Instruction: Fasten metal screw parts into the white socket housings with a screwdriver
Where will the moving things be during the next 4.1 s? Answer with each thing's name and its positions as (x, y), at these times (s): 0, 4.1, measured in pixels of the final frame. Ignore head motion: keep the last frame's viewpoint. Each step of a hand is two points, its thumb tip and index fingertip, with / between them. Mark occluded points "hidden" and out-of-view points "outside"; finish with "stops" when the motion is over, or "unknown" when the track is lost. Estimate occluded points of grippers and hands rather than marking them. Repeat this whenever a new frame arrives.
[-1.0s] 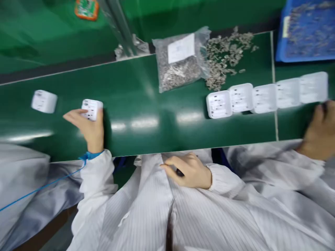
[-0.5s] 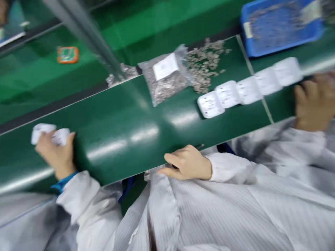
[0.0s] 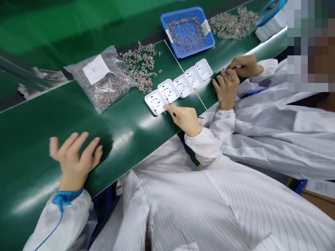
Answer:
white socket housing: (169, 91) (165, 100)
left hand: (100, 150)/(99, 142) (119, 136)/(105, 119)
right hand: (172, 111)/(165, 107) (165, 114)/(164, 113)

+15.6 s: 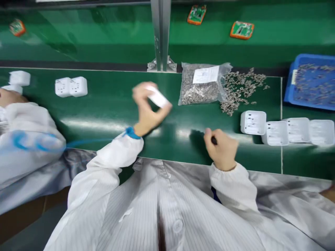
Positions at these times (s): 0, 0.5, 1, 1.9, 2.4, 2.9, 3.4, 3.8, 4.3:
black-handled screwdriver: (214, 140) (219, 149) (247, 143) hidden hidden (214, 138) (214, 132) (225, 134) (243, 138)
white socket housing: (157, 97) hidden hidden (95, 86) stops
white socket housing: (254, 123) (254, 123) (252, 124) (197, 140) (197, 140) (196, 141) (189, 141) (191, 141) (201, 139)
right hand: (204, 130)/(208, 140) (189, 135)/(190, 139) (246, 137)/(241, 134) unknown

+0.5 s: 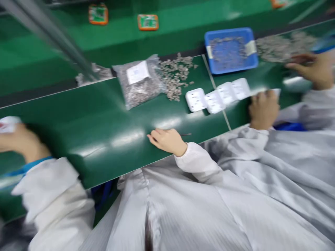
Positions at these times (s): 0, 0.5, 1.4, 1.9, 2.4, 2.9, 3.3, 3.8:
black-handled screwdriver: (181, 135) (199, 120) hidden hidden (152, 137) (157, 128) (165, 127) (176, 126)
white socket housing: (195, 100) (195, 103) (156, 138) (156, 138) (157, 138) (153, 140) (155, 139) (159, 136)
right hand: (151, 134)/(156, 137) (196, 115)/(193, 114) unknown

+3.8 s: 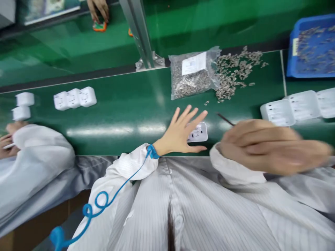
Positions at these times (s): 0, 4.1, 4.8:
black-handled screwdriver: (233, 125) hidden (184, 135)
white socket housing: (197, 132) (95, 97) (95, 97)
white socket housing: (277, 114) (180, 135) (111, 91)
left hand: (206, 151)/(205, 113) (184, 133)/(191, 122) (125, 95)/(116, 93)

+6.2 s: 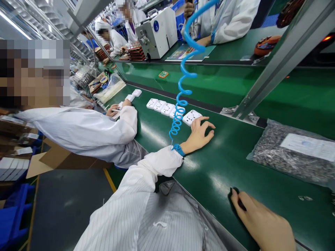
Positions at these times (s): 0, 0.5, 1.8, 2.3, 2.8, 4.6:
black-handled screwdriver: (241, 203) (241, 203) (243, 204) (242, 203) (241, 203) (279, 245)
left hand: (212, 131)/(213, 128) (212, 132)/(214, 130) (211, 135)/(212, 131) (215, 137)/(214, 125) (214, 137)/(215, 126) (254, 198)/(277, 190)
right hand: (237, 194)/(244, 204) (233, 193)/(246, 207) (233, 191)/(247, 208) (234, 192)/(248, 209) (234, 191)/(248, 208) (290, 234)/(279, 225)

